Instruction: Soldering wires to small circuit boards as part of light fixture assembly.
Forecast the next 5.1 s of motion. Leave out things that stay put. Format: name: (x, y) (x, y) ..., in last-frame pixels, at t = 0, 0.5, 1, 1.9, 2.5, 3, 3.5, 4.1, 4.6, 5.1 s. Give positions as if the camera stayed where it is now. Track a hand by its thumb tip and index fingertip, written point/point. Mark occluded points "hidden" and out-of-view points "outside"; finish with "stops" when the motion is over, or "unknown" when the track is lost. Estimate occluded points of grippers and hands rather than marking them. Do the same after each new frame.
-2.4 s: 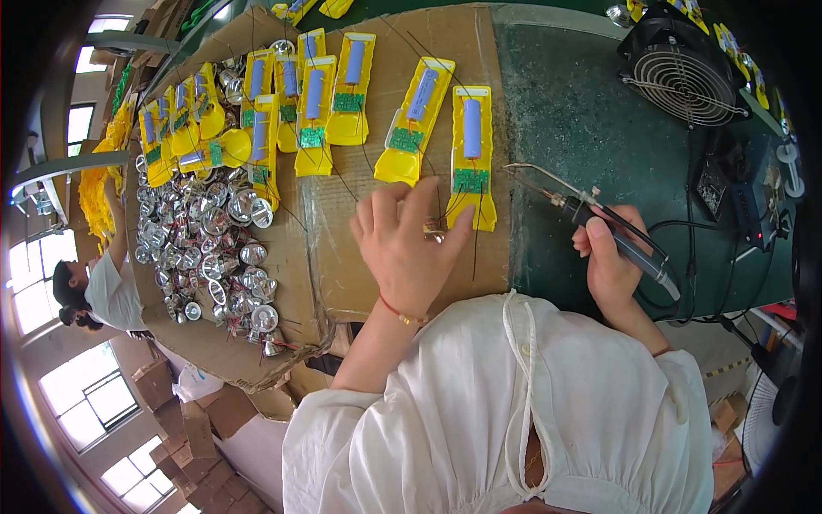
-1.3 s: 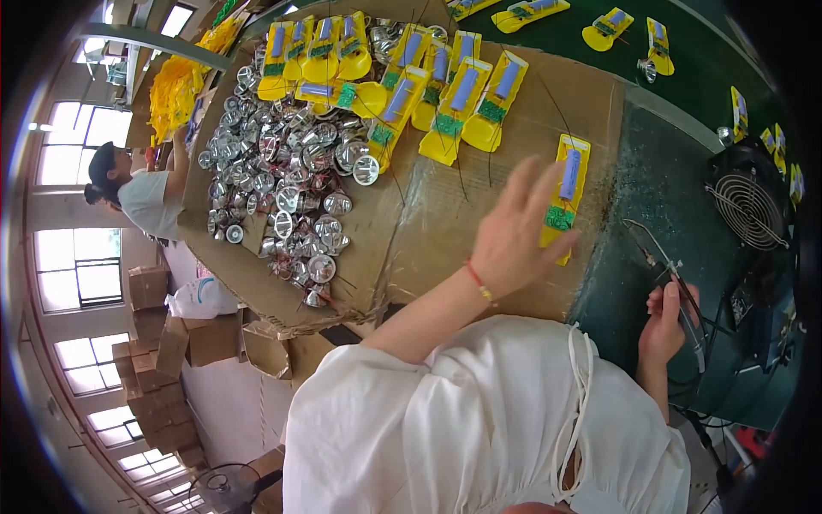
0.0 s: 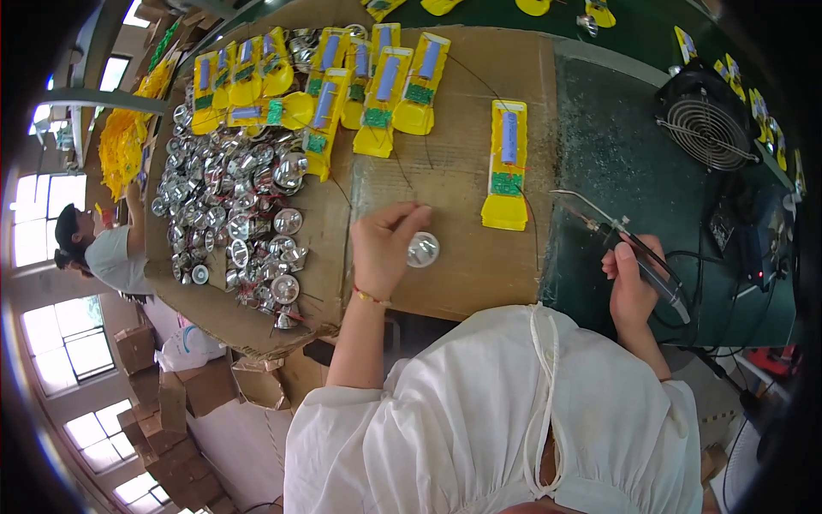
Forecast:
soldering iron with solder feeder: (638, 261) (612, 257) (615, 248) (616, 258) (630, 254) (647, 254) (638, 255) (647, 232) (651, 240) hidden
yellow housing with battery and board: (507, 164) (507, 164) (507, 164) (507, 164) (507, 164) (507, 164) outside outside outside hidden
yellow housing with battery and board: (324, 122) (324, 122) (324, 122) (324, 122) (324, 122) (324, 122) (324, 122) (324, 122) (334, 131) (353, 166)
silver reflector cup with wires: (421, 249) (476, 248) (479, 247) hidden hidden (523, 13) stops
left hand: (412, 206)/(411, 205) (489, 199)/(483, 203) (493, 196)/(484, 203) (501, 204)/(491, 203) (503, 205)/(492, 208) (486, 207)/(480, 207) outside (507, 168)/(498, 164) (317, 173)/(303, 162) (425, 226)/(418, 191)
right hand: (622, 243)/(622, 238) (577, 237)/(585, 230) (582, 225)/(585, 220) (580, 236)/(588, 230) (604, 234)/(607, 226) (626, 230)/(628, 226) (612, 233)/(620, 232) (636, 220)/(635, 216) (635, 220)/(635, 216) unknown

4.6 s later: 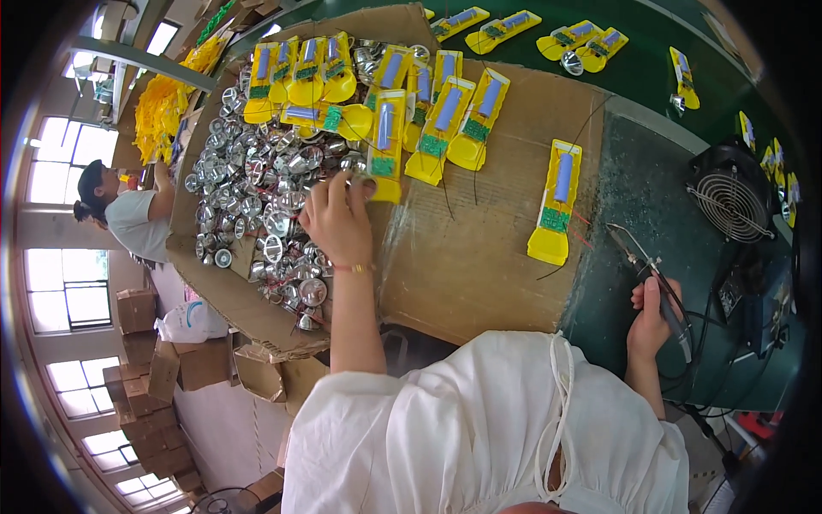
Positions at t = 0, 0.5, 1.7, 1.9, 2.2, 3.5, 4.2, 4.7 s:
soldering iron with solder feeder: (664, 298) hidden (654, 311) (633, 301) (631, 292) (639, 303) (645, 306) (660, 317)
yellow housing with battery and board: (385, 145) (402, 185) stops
silver reflector cup with wires: hidden (473, 250) (503, 248) hidden hidden hidden hidden (648, 88)
silver reflector cup with wires: hidden (464, 229) (486, 206) stops
left hand: (364, 184)/(352, 170) (460, 254)/(462, 220) (519, 239)/(517, 235) (531, 226)/(527, 226) (536, 225)/(528, 226) (539, 238)/(535, 235) (541, 238)/(537, 238) (529, 231)/(526, 229)

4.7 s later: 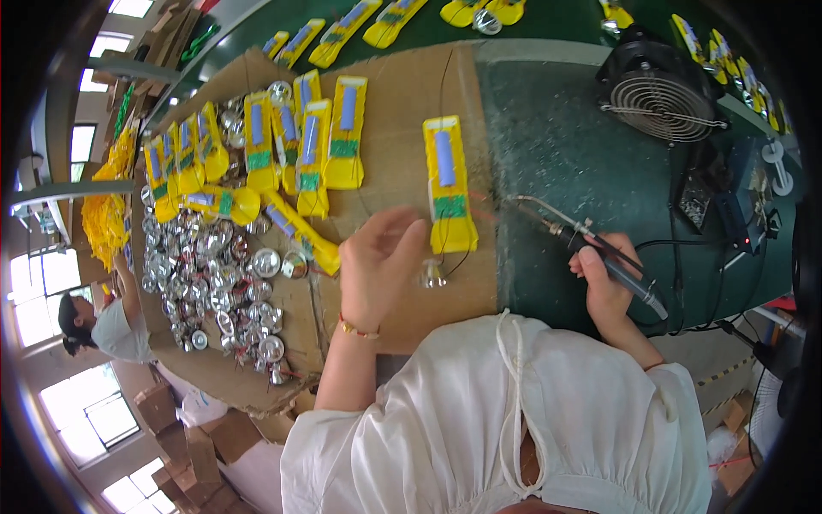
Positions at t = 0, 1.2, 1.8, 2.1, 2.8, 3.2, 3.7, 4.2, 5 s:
soldering iron with solder feeder: (609, 263) (609, 245) (604, 249) (610, 259) (569, 261) (577, 258) (590, 263) (578, 263) (600, 256)
silver reflector cup with wires: (357, 236) (357, 236) (368, 235) (369, 241) hidden hidden (497, 24) stops
left hand: (427, 232)/(425, 229) (430, 229)/(417, 239) (357, 252)/(353, 238) (351, 243)/(352, 236) (445, 235)/(440, 243) (443, 233)/(440, 242) (426, 258)/(425, 247) (449, 234)/(444, 237) (445, 230)/(441, 234)
right hand: (581, 247)/(586, 237) (589, 231)/(590, 226) (586, 235)/(586, 228) (586, 243)/(588, 234) (527, 246)/(534, 237) (540, 243)/(544, 233) (556, 248)/(559, 238) (536, 251)/(545, 242) (571, 240)/(574, 230)

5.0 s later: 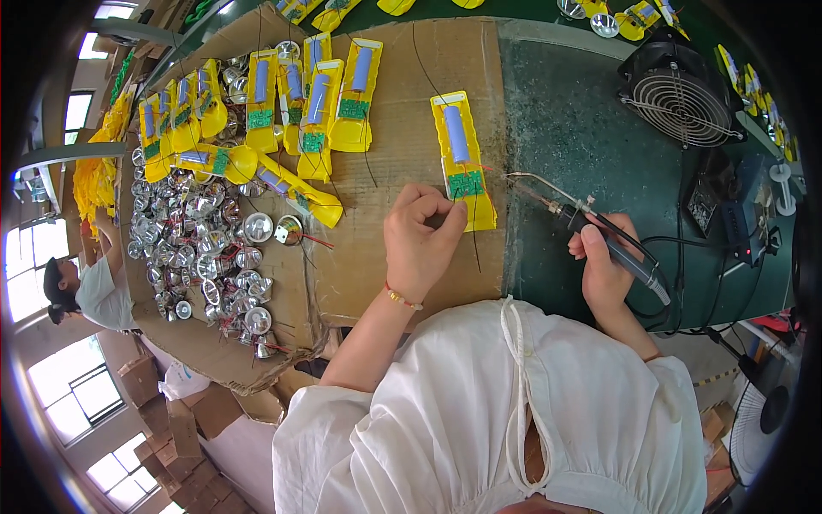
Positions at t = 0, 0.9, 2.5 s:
soldering iron with solder feeder: (613, 247) (621, 240) (578, 253)
yellow housing with battery and board: hidden outside (454, 154)
silver reflector cup with wires: (289, 230) (289, 230) (438, 246)
left hand: (458, 204)/(453, 208) (473, 6)/(463, 5) (429, 196)/(427, 200)
right hand: (586, 227)/(588, 218) (598, 221)/(599, 218) (544, 238)/(554, 226)

